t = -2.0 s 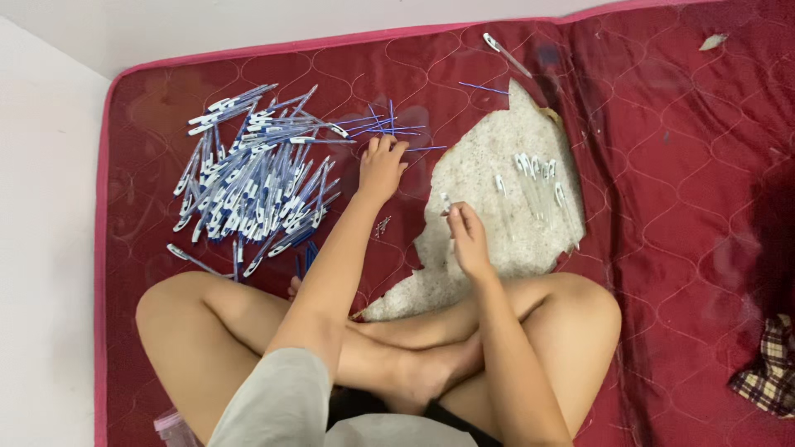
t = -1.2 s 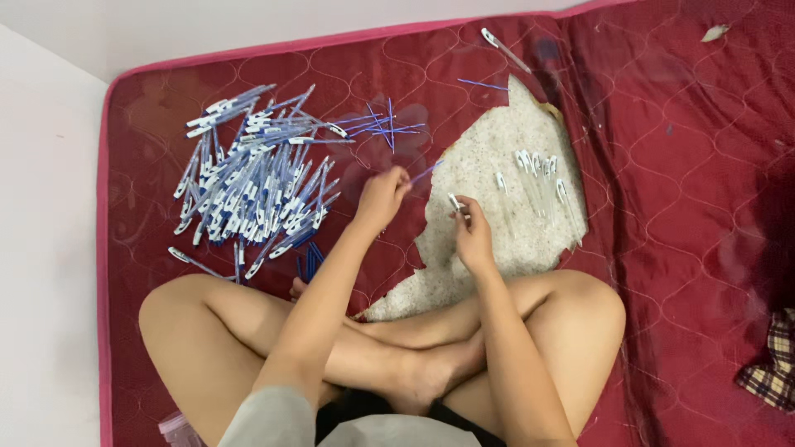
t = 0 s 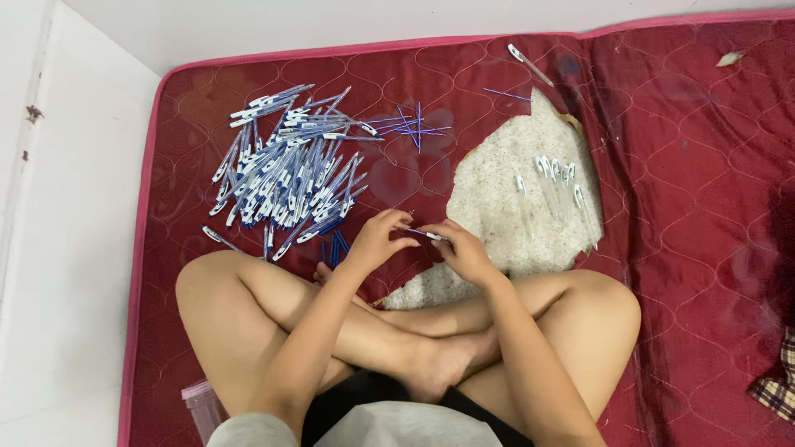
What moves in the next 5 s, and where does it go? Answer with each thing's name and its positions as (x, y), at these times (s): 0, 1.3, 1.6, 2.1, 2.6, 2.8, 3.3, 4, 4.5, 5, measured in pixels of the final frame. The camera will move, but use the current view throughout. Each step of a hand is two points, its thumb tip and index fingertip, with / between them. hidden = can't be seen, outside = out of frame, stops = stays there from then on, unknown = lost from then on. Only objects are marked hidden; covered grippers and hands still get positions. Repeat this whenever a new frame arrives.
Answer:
thin blue ink refill: (416, 231) (398, 226) (398, 226) (424, 200) (409, 221) (410, 224) (410, 224) (414, 221) (417, 240) (413, 235)
dark blue pen grip section: hidden hidden hidden hidden (361, 205) (376, 210) (376, 210) (382, 210) (387, 239) (382, 226)
left hand: (417, 244)/(414, 220) (422, 233)/(418, 231) (427, 241)/(420, 230) (350, 230)/(328, 233) (346, 196)/(349, 197) (365, 200)/(369, 200) (364, 201)/(369, 201) (387, 214)/(396, 208) (403, 240)/(409, 239) (394, 223)/(396, 223)
right hand: (432, 240)/(419, 227) (423, 244)/(420, 217) (426, 237)/(414, 224) (443, 227)/(436, 211) (433, 241)/(427, 226) (434, 242)/(428, 229) (434, 243)/(427, 231) (439, 240)/(431, 227) (441, 244)/(429, 237) (438, 243)/(425, 234)

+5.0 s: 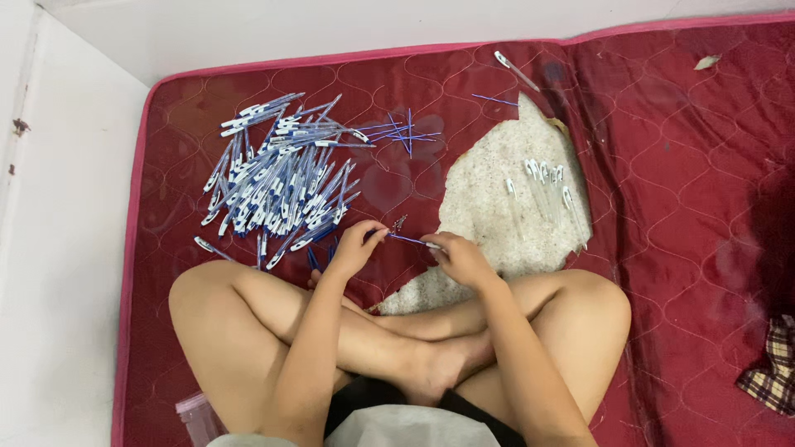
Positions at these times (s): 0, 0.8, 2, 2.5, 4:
clear pen barrel with white clip: (513, 200) (513, 200) (513, 200) (513, 200) (437, 225)
left hand: (388, 229)/(390, 229) (391, 234)/(391, 231) (411, 241)/(413, 252) (414, 252)/(413, 247) (396, 215)/(399, 207)
right hand: (432, 248)/(419, 238) (429, 247)/(428, 242) (428, 251)/(427, 240) (427, 255)/(424, 244) (435, 224)/(433, 230)

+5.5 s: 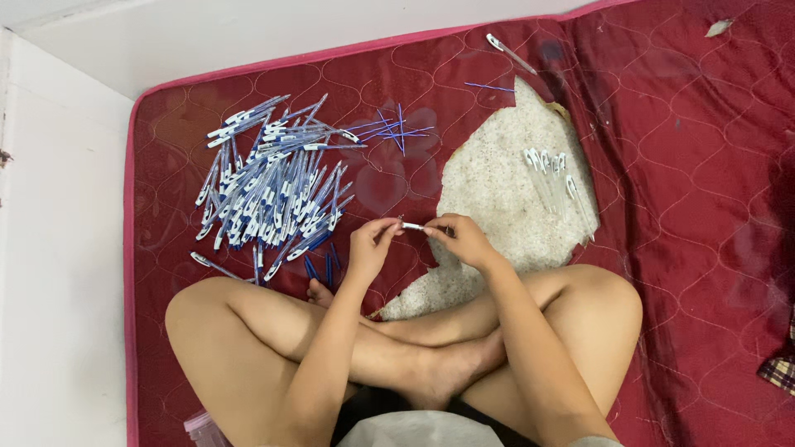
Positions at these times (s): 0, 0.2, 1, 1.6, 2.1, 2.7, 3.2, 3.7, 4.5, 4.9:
clear pen barrel with white clip: (426, 228) (430, 228) (447, 200) (437, 212) (438, 214) (442, 207) (440, 219) (451, 249) (447, 269) (434, 279)
thin blue ink refill: hidden hidden (407, 138) (389, 175) (394, 187) (421, 172) (421, 176) (435, 201) (410, 238) (395, 255)
dark blue pen grip section: hidden hidden hidden hidden hidden hidden hidden hidden (342, 244) (379, 260)
left hand: (397, 224)/(401, 220) (406, 226)/(408, 220) (409, 155)/(401, 156) (415, 194)/(408, 187) (417, 198)/(413, 193) (382, 209)/(381, 205) (342, 249)/(327, 249) (330, 260)/(316, 256) (350, 255)/(353, 246) (388, 269)/(390, 261)
right hand: (423, 228)/(421, 226) (426, 227)/(425, 227) (445, 206)/(439, 203) (435, 215)/(430, 210) (433, 216)/(430, 211) (443, 206)/(434, 209) (443, 214)/(434, 218) (454, 245)/(445, 244) (449, 269)/(445, 265) (437, 282)/(433, 277)

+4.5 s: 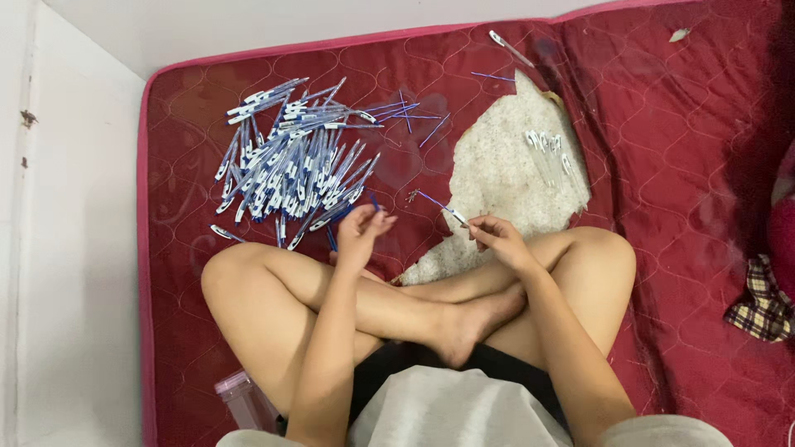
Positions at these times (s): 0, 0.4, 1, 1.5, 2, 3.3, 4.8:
clear pen barrel with white clip: (470, 226) (459, 235) (455, 239) (454, 242) (456, 240) (445, 240) (448, 239)
thin blue ink refill: (434, 201) (420, 217) (417, 216) (412, 220) (410, 222) (424, 234) hidden
dark blue pen grip section: (375, 204) (411, 216) (396, 205) (383, 219) (372, 220) (409, 231) (411, 232)
left hand: (384, 212)/(384, 206) (421, 223)/(420, 218) (403, 210)/(403, 207) (389, 204)/(396, 205) (387, 203)/(390, 207) (388, 205)/(422, 225) (401, 207)/(422, 227)
right hand: (470, 227)/(465, 225) (459, 240)/(455, 236) (452, 244)/(449, 241) (451, 245)/(448, 241) (454, 246)/(451, 239) (447, 245)/(430, 230) (452, 242)/(430, 229)

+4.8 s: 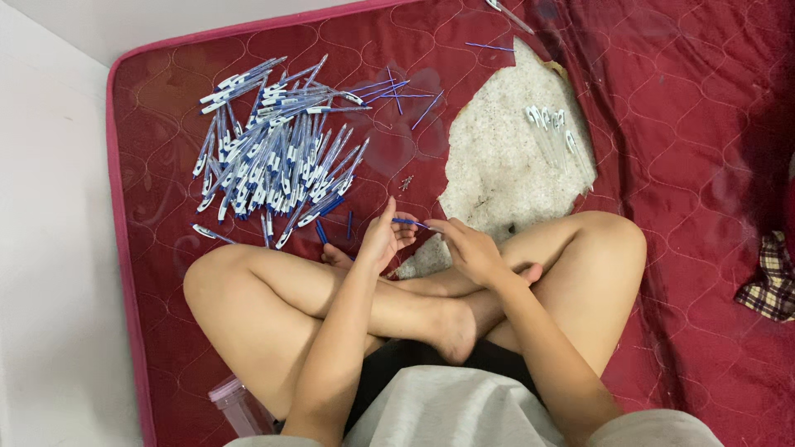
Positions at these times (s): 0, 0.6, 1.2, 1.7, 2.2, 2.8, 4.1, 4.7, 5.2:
clear pen barrel with white clip: (442, 231) (441, 233) (442, 232) (440, 233) (439, 229) (448, 227) (365, 167) stops
clear pen barrel with white clip: hidden hidden hidden hidden hidden (539, 131) (531, 132) (449, 180) (458, 172)
left hand: (392, 197)/(415, 217) (395, 198)/(415, 220) (405, 203)/(415, 220) (412, 205)/(414, 221) (415, 211)/(420, 215) (427, 216)/(424, 241) (407, 188)/(404, 184) (418, 178)/(421, 175) (428, 176)/(435, 173)
right hand: (446, 235)/(423, 221) (444, 235)/(423, 224) (447, 235)/(427, 226) (443, 236)/(424, 229) (425, 233)/(423, 221) (433, 232)/(430, 221) (544, 153)/(548, 155) (456, 189)/(455, 191) (456, 186)/(446, 183)

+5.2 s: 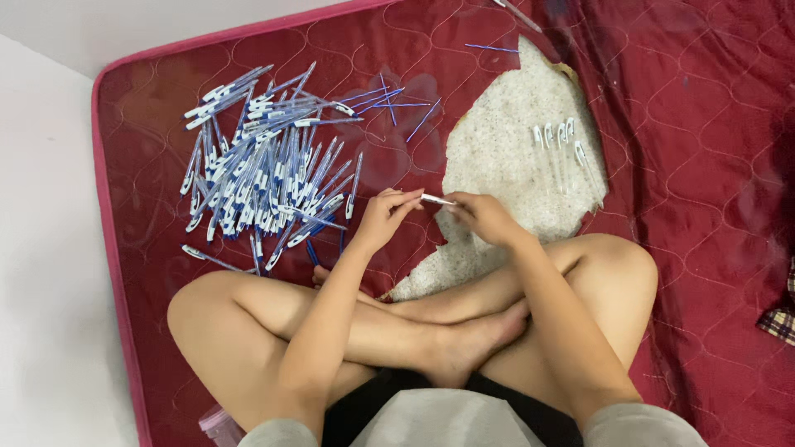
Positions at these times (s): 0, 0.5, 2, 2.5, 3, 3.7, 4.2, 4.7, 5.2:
clear pen barrel with white clip: (446, 202) (461, 189) (467, 215) (460, 253) (444, 268) stops
thin blue ink refill: (424, 120) (430, 135) (421, 211) (416, 236) (414, 252) (419, 255) (412, 264) stops
dark blue pen grip section: (342, 241) (342, 241) (342, 241) (342, 241) (342, 241) (362, 267) (389, 265) stops
left hand: (418, 199)/(425, 196) (415, 142)/(409, 141) (390, 224)/(402, 219) (396, 232)/(400, 229) (415, 256)/(416, 239) (363, 274)/(358, 268) (392, 269)/(392, 260) stops
right hand: (449, 208)/(439, 204) (457, 184)/(449, 190) (458, 210)/(443, 198) (442, 242)/(425, 233) (430, 261)/(413, 251) (437, 255)/(420, 251) (434, 265)/(416, 258) stops

